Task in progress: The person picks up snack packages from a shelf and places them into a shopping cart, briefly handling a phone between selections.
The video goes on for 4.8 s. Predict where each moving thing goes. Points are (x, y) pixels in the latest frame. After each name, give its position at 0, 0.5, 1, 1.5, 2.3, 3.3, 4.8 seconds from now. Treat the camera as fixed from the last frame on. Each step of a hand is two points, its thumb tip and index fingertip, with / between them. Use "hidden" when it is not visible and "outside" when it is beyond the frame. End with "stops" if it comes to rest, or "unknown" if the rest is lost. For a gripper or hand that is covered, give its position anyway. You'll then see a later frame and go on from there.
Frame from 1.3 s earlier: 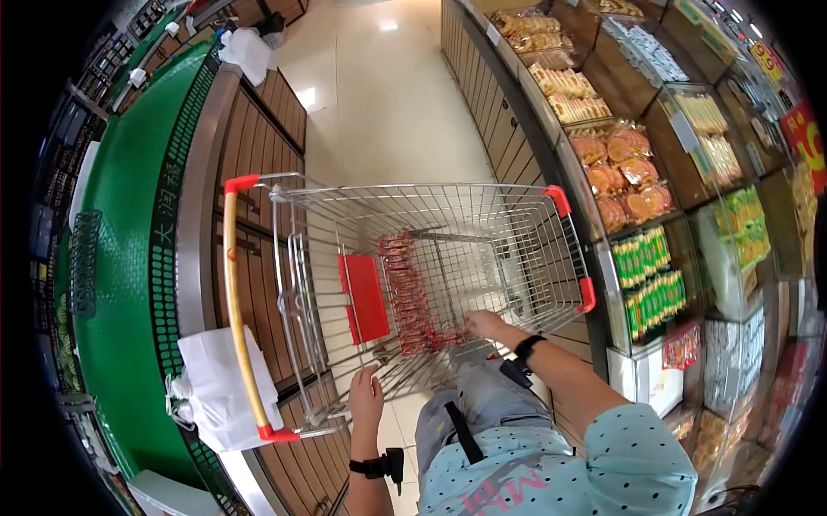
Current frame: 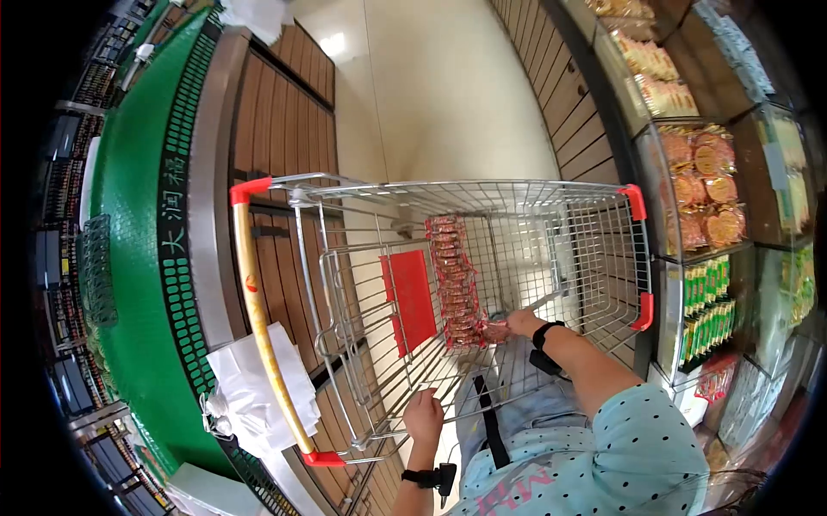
red-wrapped round biscuit pack: (495, 332) (441, 454) outside outside outside outside (706, 392)
left hand: (433, 400)/(435, 393) (401, 458)/(406, 444) outside outside outside outside (615, 431)/(617, 425)
right hand: (514, 330)/(517, 330) (466, 459)/(457, 449) outside outside outside outside (700, 394)/(700, 400)

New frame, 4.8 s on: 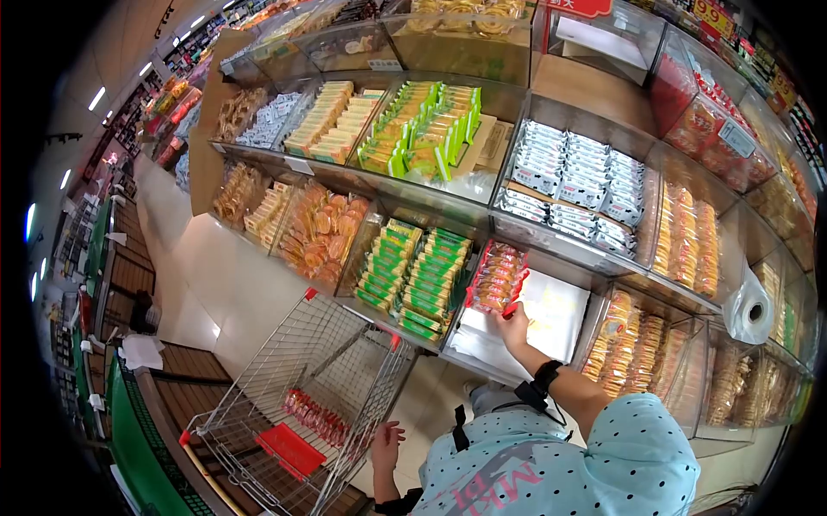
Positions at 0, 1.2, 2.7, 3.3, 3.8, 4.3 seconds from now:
red-wrapped round biscuit pack: (339, 439) (339, 439) (339, 439) (344, 446) (277, 475) (257, 512)
left hand: (394, 430)/(397, 424) outside (310, 484)/(310, 482) (309, 483)/(309, 482) (256, 487)/(259, 479) (238, 514)/outside
right hand: (493, 311)/(510, 310) (391, 428)/(387, 420) (362, 429)/(363, 429) (347, 425)/(349, 422) (272, 470)/(272, 473) (247, 506)/(251, 506)

